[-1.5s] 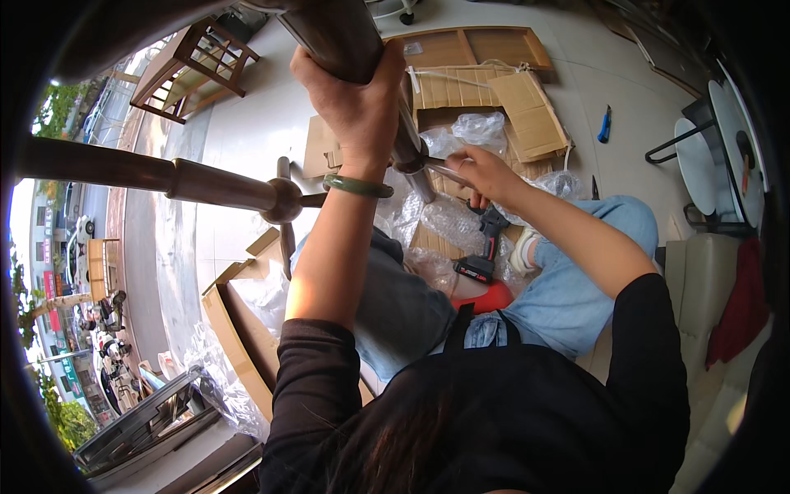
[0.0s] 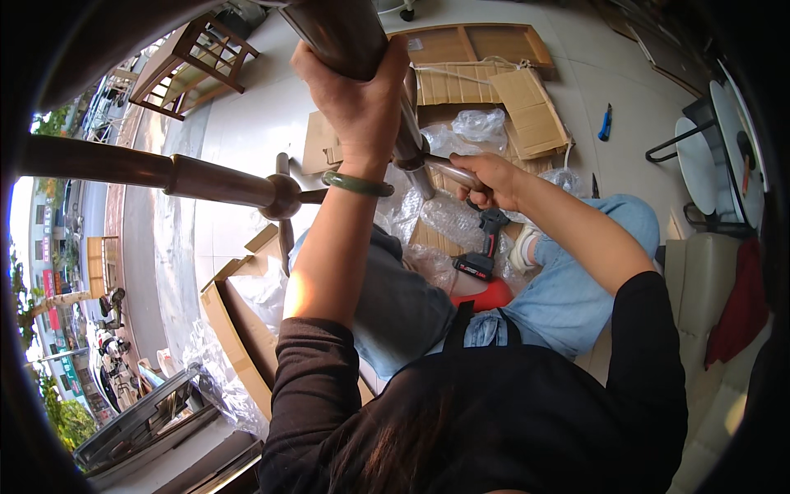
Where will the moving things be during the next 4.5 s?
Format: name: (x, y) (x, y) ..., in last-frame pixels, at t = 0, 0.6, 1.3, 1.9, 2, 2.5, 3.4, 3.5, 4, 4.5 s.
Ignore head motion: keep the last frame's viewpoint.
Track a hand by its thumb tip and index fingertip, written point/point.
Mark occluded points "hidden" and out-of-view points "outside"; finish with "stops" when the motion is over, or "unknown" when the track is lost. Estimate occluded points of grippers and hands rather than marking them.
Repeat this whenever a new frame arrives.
wooden coat rack pole with pegs: (380, 86) (382, 83) (387, 68) (430, 53) (429, 56) (432, 61) (454, 59) (453, 54) (455, 61) (445, 56)
tapered wooden peg: (459, 175) (459, 177) (456, 166) (473, 166) (472, 169) (476, 164) (485, 165) stops
left hand: (403, 45)/(329, 31) (406, 44)/(331, 29) (419, 49)/(357, 18) (481, 172)/(484, 157) (482, 171)/(481, 162) (492, 172)/(491, 162) (496, 175)/(493, 171) (496, 179)/(496, 175) (502, 175)/(497, 170) (509, 170)/(507, 163)
right hand: (449, 164)/(447, 169) (448, 168)/(448, 158) (432, 70)/(440, 33) outside outside outside outside outside outside outside

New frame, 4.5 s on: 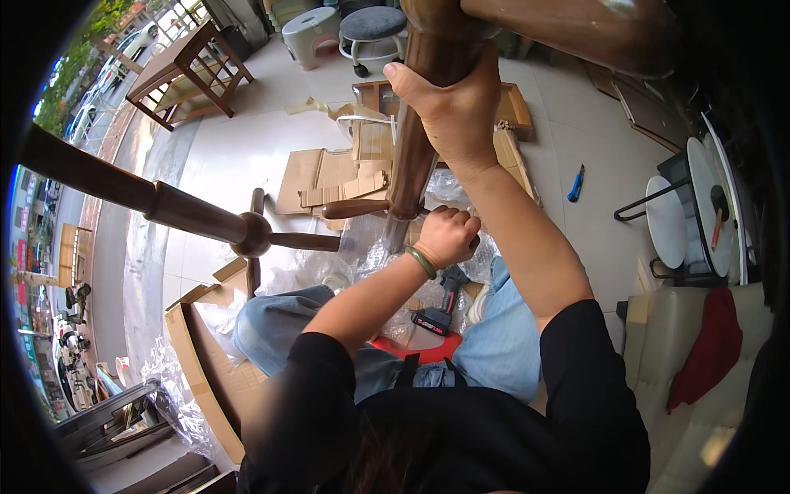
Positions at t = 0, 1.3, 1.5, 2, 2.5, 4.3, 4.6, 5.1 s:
wooden coat rack pole with pegs: (417, 136) (411, 138) (409, 141) (419, 139) (417, 141) (304, 172) (291, 173) (271, 181)
tapered wooden peg: (452, 231) (453, 233) (451, 233) (454, 233) (449, 235) (382, 266) (370, 256) (351, 256)
long bubble wrap sheet: (476, 260) (476, 260) (476, 260) (476, 260) (476, 260) (476, 260) (476, 260) (470, 236)
left hand: (471, 237)/(469, 230) (471, 236)/(466, 232) (470, 240)/(464, 233) (470, 242)/(465, 234) (466, 246)/(461, 240) (280, 119)/(273, 99) (240, 123)/(250, 105) (200, 125)/(206, 111)
right hand: (391, 65)/(444, 42) (398, 68)/(438, 32) (396, 68)/(437, 30) (414, 62)/(459, 25) (401, 71)/(438, 41) (478, 167)/(478, 174) (532, 242)/(535, 248) (480, 258)/(483, 251)

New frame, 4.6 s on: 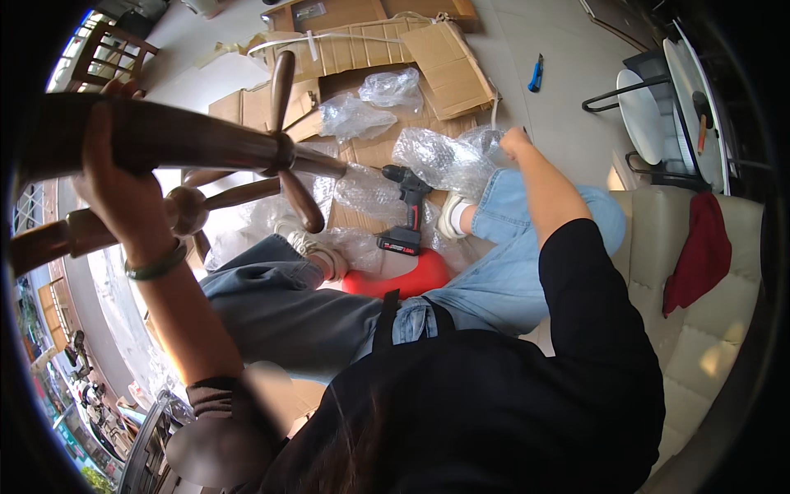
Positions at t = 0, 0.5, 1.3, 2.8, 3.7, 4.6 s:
wooden coat rack pole with pegs: (179, 138) (169, 154) (200, 115) (195, 116) (174, 126) (180, 68)
tapered wooden peg: (301, 201) (286, 203) (304, 169) (300, 175) (283, 170) (237, 239)
turned wooden finial: hidden hidden (456, 146) (420, 141) (397, 125) outside
long bubble wrap sheet: (441, 161) (420, 158) (390, 167) stops
small bubble wrap sleeve: (486, 141) (486, 141) (481, 139) (443, 123) (431, 135) (431, 135)
left hand: (101, 116)/(112, 88) (70, 143)/(80, 119) (81, 98)/(94, 61) (85, 111)/(106, 66) (77, 133)/(92, 93) (183, 83)/outside
right hand: (496, 138)/(500, 144) (441, 162)/(443, 154) (452, 154)/(455, 140) (421, 138)/(427, 134) (381, 126)/(388, 110) outside

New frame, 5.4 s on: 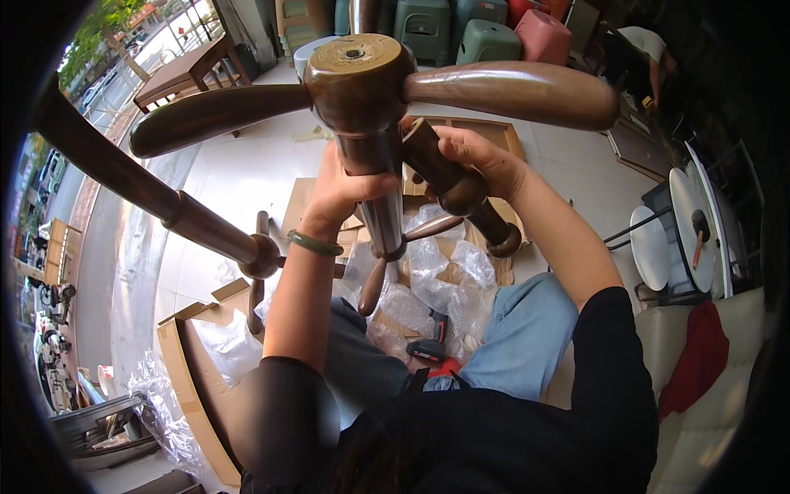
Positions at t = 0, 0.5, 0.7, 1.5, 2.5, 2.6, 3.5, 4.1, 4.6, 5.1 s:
wooden coat rack pole with pegs: (373, 173) (347, 158) (365, 166) (405, 181) (411, 172) (410, 177) (405, 174) (405, 173) (399, 170) (397, 171)
tapered wooden peg: (372, 288) (370, 281) (362, 291) (361, 307) (365, 308) (367, 306) (365, 309) (372, 310) stops
turned wooden finial: (462, 193) (527, 263) (619, 115) outside hidden hidden hidden outside outside outside
left hand: (392, 180)/(399, 129) (363, 161)/(363, 121) (384, 178)/(387, 139) (436, 205)/(436, 146) (440, 200)/(439, 145) (439, 199)/(437, 146) (436, 198)/(429, 151) (431, 192)/(426, 150) (424, 187)/(422, 147) (421, 187)/(417, 149)
right hand: (449, 143)/(408, 147) (515, 252)/(495, 209) (591, 122)/(590, 57) outside/(383, 6) unknown

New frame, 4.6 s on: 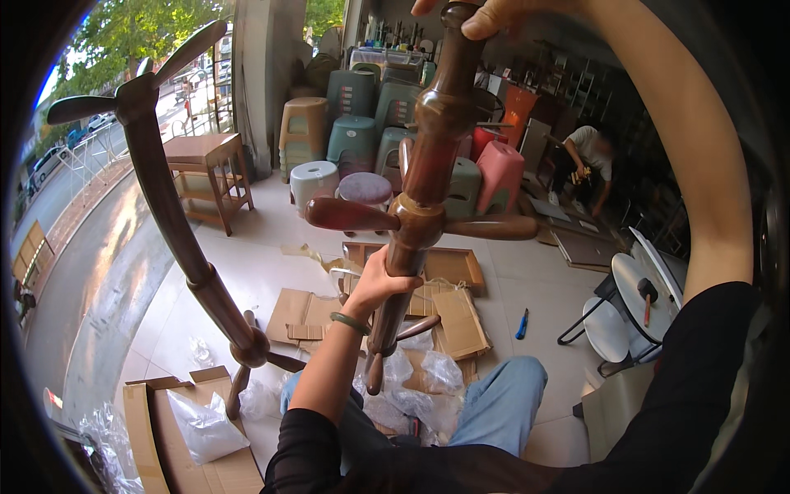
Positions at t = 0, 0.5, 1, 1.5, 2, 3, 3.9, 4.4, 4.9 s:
wooden coat rack pole with pegs: (400, 272) (398, 273) (400, 270) (392, 262) (394, 271) (402, 287) (424, 307) (416, 279) (411, 294)
tapered wooden peg: (374, 374) (375, 375) (378, 373) (391, 365) (401, 376) (370, 387) (419, 387) (376, 376) (415, 385)
turned wooden finial: (444, 112) (441, 113) (441, 112) (418, 102) (439, 109) (452, 126) (503, 145) (472, 118) (464, 123)
left hand: (418, 282)/(415, 257) (416, 283)/(411, 259) (418, 282)/(411, 258) (413, 256)/(400, 242) (417, 276)/(404, 252) (433, 279)/(410, 251) (457, 271)/(454, 250) (449, 256)/(425, 229) (448, 263)/(426, 227)
right hand: (452, 31)/(446, 29) (430, 24)/(468, 34) (424, 16)/(457, 29) (391, 64)/(399, 74) (455, 83)/(410, 83) (441, 83)/(426, 95) (504, 115)/(477, 108) (453, 87)/(445, 89) (443, 72)/(433, 82)

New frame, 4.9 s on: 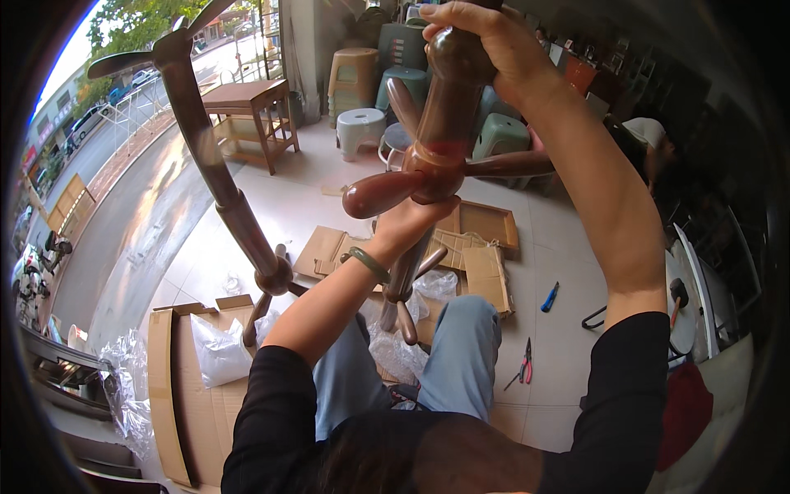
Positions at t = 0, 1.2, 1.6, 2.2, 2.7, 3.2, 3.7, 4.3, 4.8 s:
wooden coat rack pole with pegs: (417, 228) (421, 232) (437, 240) (435, 238) (431, 222) (438, 215) (436, 226) (436, 227) (434, 220)
tapered wooden peg: (406, 322) (414, 335) (413, 344) (415, 333) (408, 324) (412, 331) (416, 342) (420, 343) (415, 337)
turned wooden finial: (462, 56) (451, 61) (471, 68) (477, 73) (477, 60) (478, 57) (468, 60) (467, 62) (470, 52)
left hand: (456, 201)/(441, 165) (488, 108)/(466, 64) (479, 117)/(505, 76) (444, 64)/(524, 54) (503, 88)/(494, 48) (494, 69)/(477, 42) (457, 51)/(498, 52) (439, 61)/(501, 57) (487, 88)/(491, 53)
right hand: (432, 7)/(431, 19) outside/(426, 5) outside outside outside outside outside outside outside

